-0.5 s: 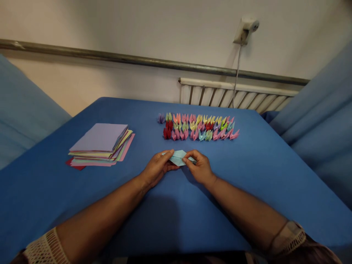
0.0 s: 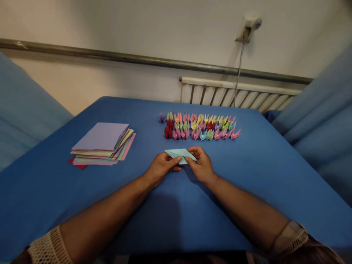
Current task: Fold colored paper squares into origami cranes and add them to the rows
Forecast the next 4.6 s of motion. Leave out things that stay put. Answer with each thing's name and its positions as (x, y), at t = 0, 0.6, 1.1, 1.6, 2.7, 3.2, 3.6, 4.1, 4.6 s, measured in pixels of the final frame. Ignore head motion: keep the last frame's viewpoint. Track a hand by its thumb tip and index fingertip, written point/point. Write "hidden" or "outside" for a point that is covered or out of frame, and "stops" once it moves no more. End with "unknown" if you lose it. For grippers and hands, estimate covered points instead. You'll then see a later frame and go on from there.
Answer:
light blue folded origami paper: (181, 155) (174, 152) (176, 174) (179, 157) (184, 153) stops
left hand: (183, 157)/(184, 155) (175, 150)/(175, 150) (185, 170)/(185, 167) (182, 157)/(182, 155) (184, 155)/(185, 152) (183, 154)/(180, 154) stops
right hand: (185, 158)/(188, 153) (185, 155)/(186, 156) (182, 160)/(184, 157) (190, 154)/(192, 157) (197, 164)/(188, 153) (196, 165)/(187, 153) (196, 165)/(187, 153) (196, 165)/(188, 153) (195, 161)/(190, 151)

